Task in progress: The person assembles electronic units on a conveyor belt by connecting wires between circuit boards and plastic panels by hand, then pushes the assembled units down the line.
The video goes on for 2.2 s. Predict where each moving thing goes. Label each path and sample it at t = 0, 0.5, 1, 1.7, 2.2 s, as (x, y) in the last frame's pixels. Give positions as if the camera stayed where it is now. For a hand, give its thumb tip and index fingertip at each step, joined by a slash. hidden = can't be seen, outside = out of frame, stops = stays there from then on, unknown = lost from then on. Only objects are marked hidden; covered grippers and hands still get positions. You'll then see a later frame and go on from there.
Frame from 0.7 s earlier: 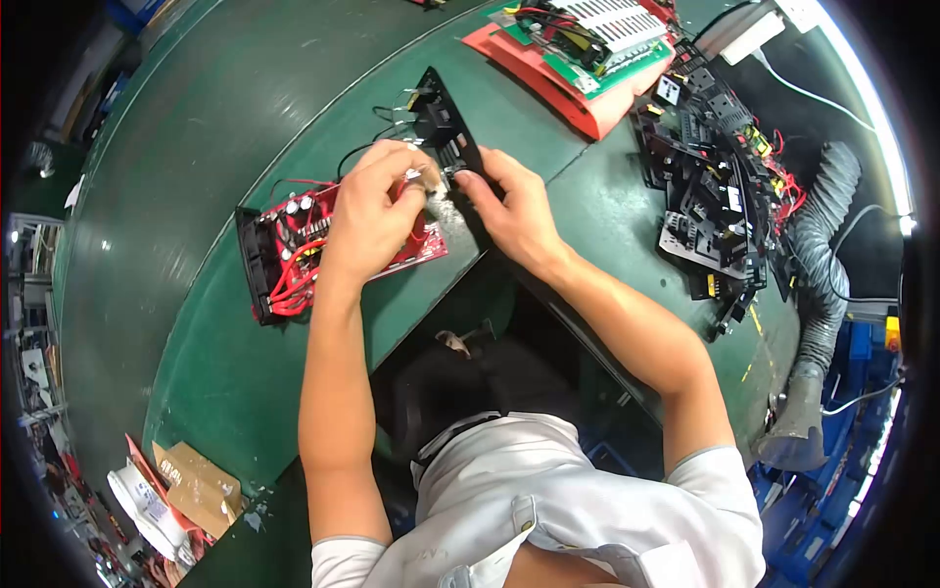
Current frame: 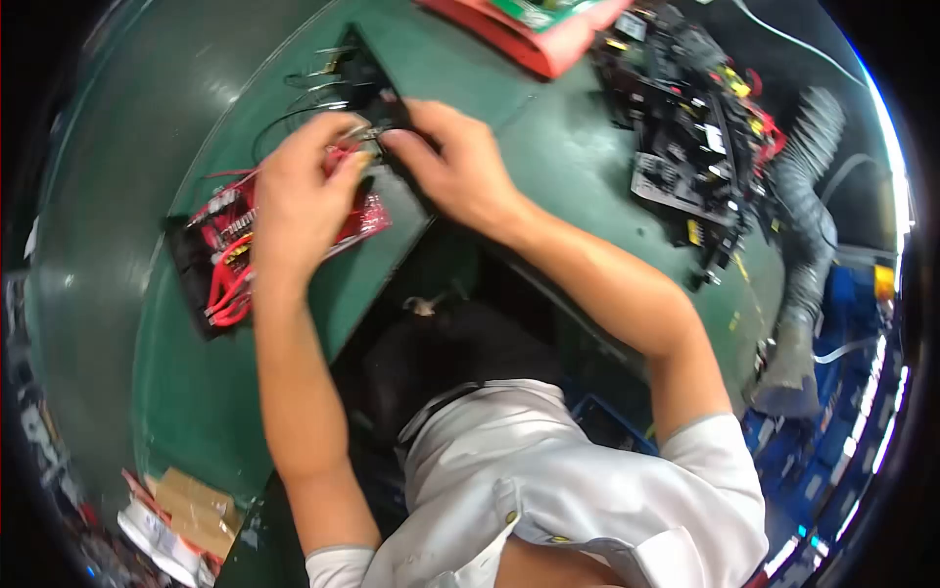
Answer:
thin wire with white connector: (360, 138) (333, 124) (352, 137) (368, 135) (344, 122)
left hand: (356, 156)/(352, 130) (341, 136)/(326, 95) (342, 140)/(346, 120) (354, 155)/(358, 125) (338, 147)/(346, 122)
right hand: (390, 137)/(390, 118) (392, 139)/(387, 106) (392, 133)/(390, 93) (373, 124)/(381, 144) (401, 103)/(425, 65)

